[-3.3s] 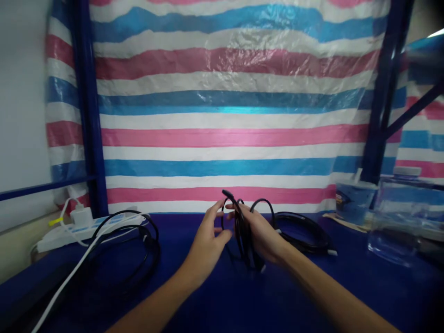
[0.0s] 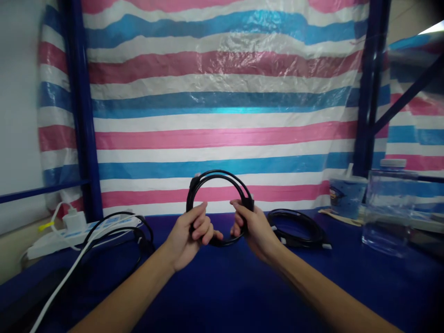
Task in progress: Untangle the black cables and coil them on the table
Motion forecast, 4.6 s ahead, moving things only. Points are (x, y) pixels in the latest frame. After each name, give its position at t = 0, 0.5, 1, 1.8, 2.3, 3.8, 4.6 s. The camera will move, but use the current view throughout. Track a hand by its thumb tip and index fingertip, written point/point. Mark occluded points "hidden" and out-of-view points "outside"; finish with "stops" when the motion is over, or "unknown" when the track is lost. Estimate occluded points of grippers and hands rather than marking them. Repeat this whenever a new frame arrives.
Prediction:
black cable: (219, 206) (219, 228) (222, 233) (225, 229) (221, 234) (247, 225) (296, 224)
left hand: (205, 199)/(193, 223) (212, 229)/(203, 238) (215, 230)/(214, 232) (221, 223)/(212, 224) (215, 207)/(207, 230) (240, 206)/(235, 225) (282, 211)/(277, 212)
right hand: (232, 200)/(231, 202) (230, 224)/(227, 220) (232, 216)/(235, 222) (239, 212)/(241, 217) (227, 217)/(230, 221) (259, 210)/(261, 219) (306, 222)/(315, 226)

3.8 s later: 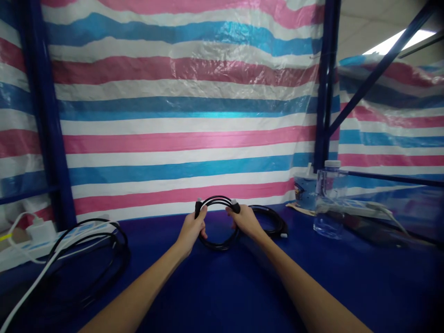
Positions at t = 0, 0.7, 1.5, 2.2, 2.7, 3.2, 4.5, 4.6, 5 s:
black cable: (218, 222) (265, 218) (257, 215) (258, 212) (242, 217) (246, 246) (255, 253) (259, 252) (275, 211)
left hand: (210, 206)/(206, 223) (253, 208)/(249, 209) (178, 222)/(175, 226) (188, 231)/(186, 241) (241, 193)/(240, 196) (225, 225)/(225, 212) (237, 223)/(232, 230) (244, 233)/(239, 238) (255, 209)/(250, 215)
right hand: (229, 208)/(231, 216) (272, 216)/(279, 219) (259, 197)/(261, 203) (254, 198)/(256, 202) (247, 200)/(248, 204) (252, 228)/(255, 237) (264, 232)/(256, 234) (270, 226)/(262, 228) (290, 223)/(298, 234)

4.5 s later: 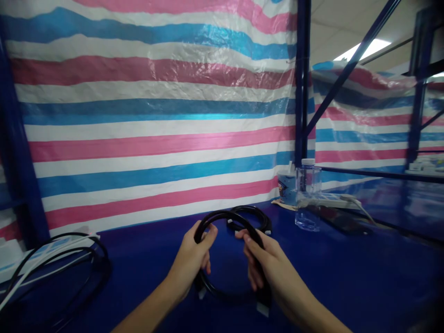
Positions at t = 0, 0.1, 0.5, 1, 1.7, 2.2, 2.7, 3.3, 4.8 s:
black cable: (231, 254) (236, 253) (251, 211) (247, 208) (235, 218) stops
black cable: (55, 276) (55, 276) (55, 276) (55, 276) (55, 276) (58, 294) (179, 226) (157, 243) (166, 258)
left hand: (217, 225)/(213, 233) (225, 234)/(220, 240) (236, 209)/(231, 215) (224, 214)/(236, 216) (164, 223)/(168, 223) (118, 294)/(120, 297) (193, 227)/(193, 228) (148, 203)/(145, 217) (200, 294)/(194, 286)
right hand: (241, 232)/(236, 234) (247, 225)/(242, 228) (264, 221)/(273, 230) (255, 222)/(259, 223) (228, 231)/(218, 224) (156, 255)/(157, 255) (201, 202)/(197, 216) (189, 217)/(192, 222) (185, 219)/(192, 227)

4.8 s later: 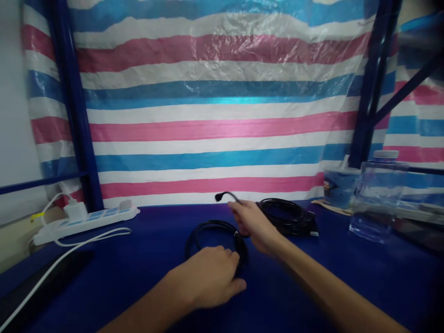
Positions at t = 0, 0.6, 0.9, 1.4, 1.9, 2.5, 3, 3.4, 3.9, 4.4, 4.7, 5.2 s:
black cable: (216, 239) (234, 251) (215, 242) (214, 227) (215, 229) (217, 223) (223, 231) (216, 235) (215, 228) (215, 228) (193, 191) (220, 179)
left hand: (245, 282)/(234, 273) (230, 279)/(237, 248) (227, 284)/(235, 270) (217, 211)/(213, 202) (202, 202)/(197, 218) (207, 226)/(194, 229) (209, 217)/(207, 218) (213, 202)/(205, 211) (215, 207)/(205, 219) (213, 211)/(194, 222) (179, 176)/(166, 200) (204, 183)/(200, 210)
right hand: (226, 204)/(232, 213) (226, 208)/(223, 250) (217, 236)/(213, 231) (222, 205)/(219, 191) (226, 219)/(226, 221) (226, 217)/(230, 225) (228, 203)/(228, 208) (226, 202)/(228, 213) (233, 200)/(239, 226) (237, 197)/(241, 229) (230, 204)/(228, 213) (232, 185)/(228, 197)

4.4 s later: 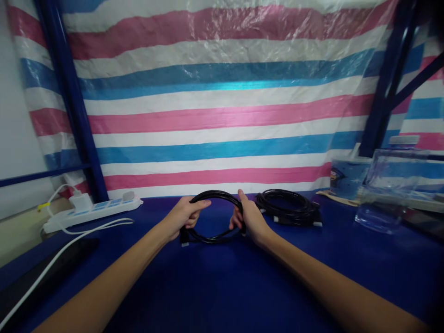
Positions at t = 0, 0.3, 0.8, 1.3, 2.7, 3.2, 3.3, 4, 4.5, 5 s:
black cable: (214, 217) (190, 181) (218, 167) (220, 212) (224, 218) (225, 215) (226, 216) stops
left hand: (213, 201)/(194, 212) (177, 166)/(165, 190) (203, 173)/(199, 200) (214, 204)/(198, 215) (216, 218)/(198, 227) (217, 215)/(199, 223) (218, 212)/(199, 222) (220, 215)/(202, 223) stops
right hand: (238, 188)/(242, 219) (231, 195)/(229, 203) (232, 174)/(228, 187) (229, 200)/(233, 209) (234, 210)/(241, 225) (234, 205)/(240, 218) (236, 202)/(241, 215) (237, 206)/(242, 219) stops

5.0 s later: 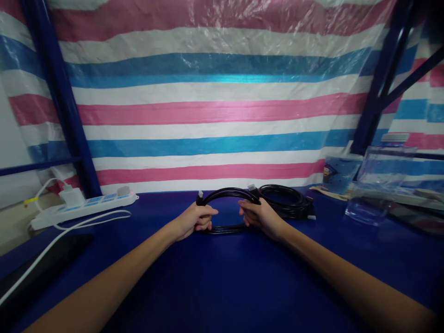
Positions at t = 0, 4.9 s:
black cable: (228, 211) (284, 185)
left hand: (220, 211)/(200, 218) (204, 216)/(204, 206)
right hand: (237, 201)/(241, 213) (230, 242)/(220, 226)

